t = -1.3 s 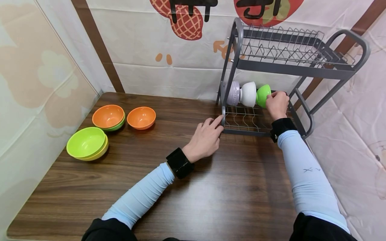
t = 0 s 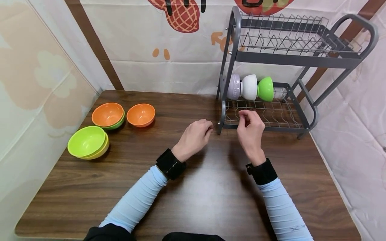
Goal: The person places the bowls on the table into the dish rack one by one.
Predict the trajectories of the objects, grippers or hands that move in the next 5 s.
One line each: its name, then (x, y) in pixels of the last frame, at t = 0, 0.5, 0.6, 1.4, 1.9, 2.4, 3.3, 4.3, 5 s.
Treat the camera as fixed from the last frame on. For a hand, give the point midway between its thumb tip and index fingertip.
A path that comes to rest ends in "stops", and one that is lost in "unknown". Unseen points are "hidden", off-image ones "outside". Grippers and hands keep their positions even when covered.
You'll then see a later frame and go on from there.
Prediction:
orange bowl: (141, 115) (141, 115) (141, 115) (140, 114) (140, 114) (139, 116) (155, 114) (173, 113) (188, 112)
left hand: (204, 131) (195, 124) (191, 122) (143, 121) (140, 123) (137, 125) (151, 124) (166, 124) (180, 125)
right hand: (232, 114) (220, 116) (215, 117) (175, 122) (166, 124) (163, 128) (169, 126) (182, 122) (193, 122)

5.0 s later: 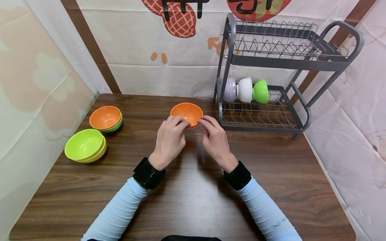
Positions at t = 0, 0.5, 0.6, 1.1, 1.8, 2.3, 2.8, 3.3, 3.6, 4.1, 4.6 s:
orange bowl: (186, 114) (197, 114) (198, 114) (205, 113) (240, 101) (277, 92) (286, 90) (279, 91) stops
left hand: (178, 126) (185, 125) (186, 125) (190, 120) (210, 118) (213, 121) stops
right hand: (191, 124) (196, 126) (197, 126) (202, 125) (240, 113) (275, 98) (285, 90) (277, 90) (276, 91) stops

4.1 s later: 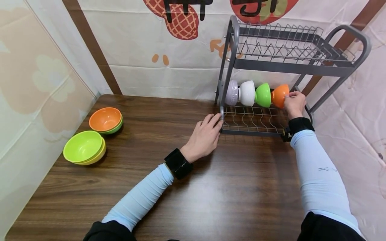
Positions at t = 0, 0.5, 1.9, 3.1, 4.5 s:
left hand: (213, 127) (213, 127) (193, 131) (112, 126) (108, 122)
right hand: (278, 95) (278, 97) (239, 118) (182, 135) (174, 141)

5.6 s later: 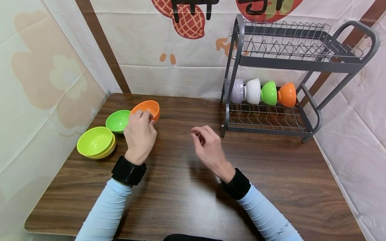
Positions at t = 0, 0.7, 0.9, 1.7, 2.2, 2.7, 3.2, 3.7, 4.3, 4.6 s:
orange bowl: (146, 111) (164, 113) (168, 114) (192, 117) (204, 117) (215, 117) (232, 111) (251, 102) (240, 109) (238, 110)
left hand: (144, 120) (160, 124) (163, 125) (181, 130) (188, 127) (197, 113) (207, 114) (214, 115) (217, 120) (217, 120)
right hand: (184, 133) (190, 128) (192, 128) (194, 129) (200, 131) (212, 127) (230, 121) (248, 108) (239, 108) (237, 107)

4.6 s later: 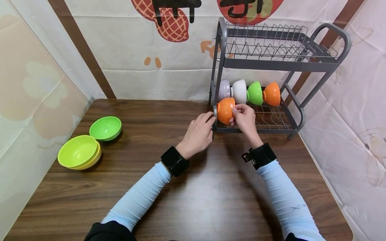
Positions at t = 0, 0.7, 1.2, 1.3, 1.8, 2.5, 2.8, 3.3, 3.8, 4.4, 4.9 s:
left hand: (205, 123) (205, 123) (206, 124) (206, 124) (205, 125) (192, 131) (189, 134) (168, 133) (114, 138) (88, 151) (82, 156)
right hand: (224, 108) (222, 109) (219, 113) (219, 113) (218, 113) (201, 129) (196, 134) (187, 137) (167, 141) (158, 147) (160, 148)

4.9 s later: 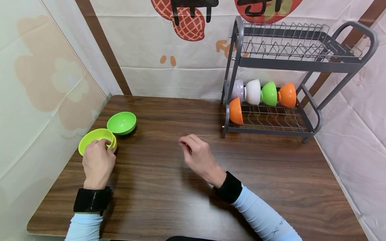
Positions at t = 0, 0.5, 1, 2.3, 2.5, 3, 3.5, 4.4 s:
lime-green bowl: (96, 141) (94, 137) (101, 129) (149, 127) (156, 126) (172, 124) (185, 121) (212, 122)
left hand: (102, 147) (97, 143) (103, 136) (147, 136) (154, 136) (168, 135) (178, 134) (199, 126)
right hand: (173, 143) (174, 143) (174, 142) (177, 138) (177, 137) (181, 134) (188, 133) (209, 130)

